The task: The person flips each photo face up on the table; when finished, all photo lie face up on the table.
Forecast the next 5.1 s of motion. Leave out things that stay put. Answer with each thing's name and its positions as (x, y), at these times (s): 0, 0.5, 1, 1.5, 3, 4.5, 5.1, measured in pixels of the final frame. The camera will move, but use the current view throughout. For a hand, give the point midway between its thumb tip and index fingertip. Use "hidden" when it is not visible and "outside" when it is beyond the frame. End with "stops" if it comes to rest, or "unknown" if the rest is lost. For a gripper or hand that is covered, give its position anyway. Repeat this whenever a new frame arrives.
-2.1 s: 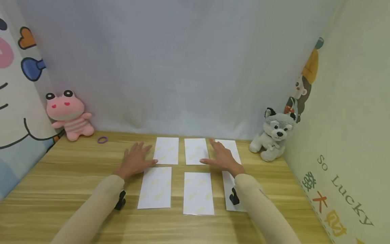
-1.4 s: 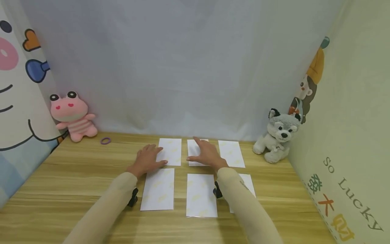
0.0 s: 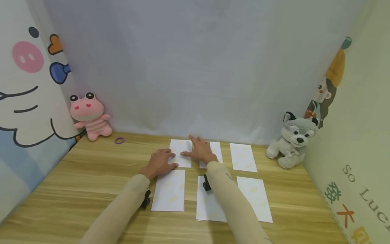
photo of a woman: (180, 153) (180, 153) (181, 153) (180, 152) (184, 143) (186, 146) (184, 147)
left hand: (175, 158) (175, 157) (175, 158) (175, 158) (182, 153) (184, 144) (182, 144)
right hand: (184, 143) (183, 141) (186, 138) (186, 135) (192, 129) stops

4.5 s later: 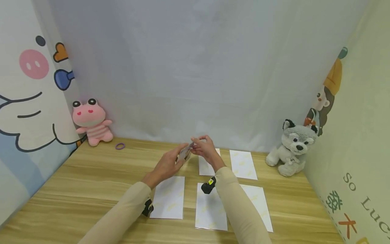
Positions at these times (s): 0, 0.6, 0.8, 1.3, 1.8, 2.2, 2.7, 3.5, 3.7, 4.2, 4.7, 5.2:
left hand: (184, 150) (182, 149) (181, 149) (179, 148) (173, 143) (171, 143) (170, 143) (172, 144) (171, 145) (171, 148) (172, 152) (171, 152)
right hand: (193, 138) (192, 137) (192, 136) (192, 138) (193, 143) (194, 147) (193, 146) (193, 147) (194, 146) (196, 144) stops

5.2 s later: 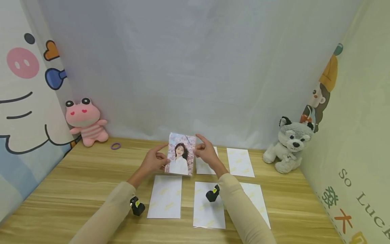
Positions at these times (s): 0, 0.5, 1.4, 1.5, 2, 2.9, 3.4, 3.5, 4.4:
left hand: (168, 151) (166, 150) (164, 152) (164, 153) (164, 155) (164, 155) (164, 156) (164, 156) (185, 156)
right hand: (193, 141) (191, 142) (186, 148) (185, 148) (184, 150) (184, 152) (183, 156) (183, 152) (209, 145)

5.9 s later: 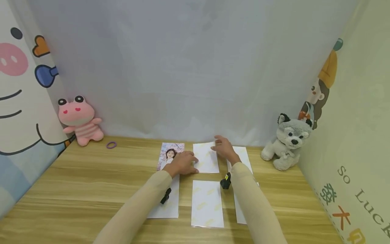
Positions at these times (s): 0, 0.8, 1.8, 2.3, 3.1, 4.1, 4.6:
photo of a potted plant: (206, 158) (206, 155) (208, 148) (208, 147) (207, 151) (205, 149) (203, 143)
left hand: (196, 164) (196, 164) (207, 158) (207, 153) (205, 148) (198, 145) (193, 140)
right hand: (210, 141) (209, 138) (214, 133) (213, 133) (212, 132) (212, 132) (217, 139)

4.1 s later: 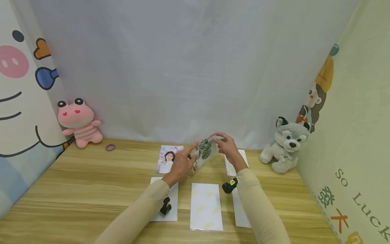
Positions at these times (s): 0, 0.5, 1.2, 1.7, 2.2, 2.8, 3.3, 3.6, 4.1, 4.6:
photo of a potted plant: (204, 152) (202, 146) (202, 145) (204, 150) (205, 154) (206, 157) (205, 159) stops
left hand: (197, 147) (192, 142) (192, 143) (190, 145) (191, 151) (193, 155) (192, 156) (193, 158) stops
right hand: (211, 135) (216, 141) (213, 142) (213, 145) (215, 145) (215, 144) (211, 146) (211, 147) stops

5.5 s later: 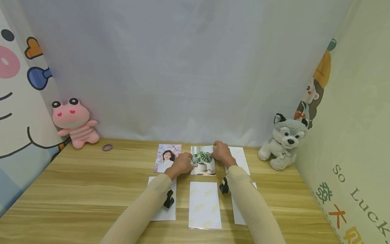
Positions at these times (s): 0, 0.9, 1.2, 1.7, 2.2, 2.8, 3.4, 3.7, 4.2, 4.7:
left hand: (191, 160) (205, 160) (214, 161) (223, 165) (225, 167) (225, 168) unknown
right hand: (209, 148) (228, 147) (232, 148) (233, 151) (232, 150) (233, 148) (235, 142) (235, 138) (234, 138) (236, 134)

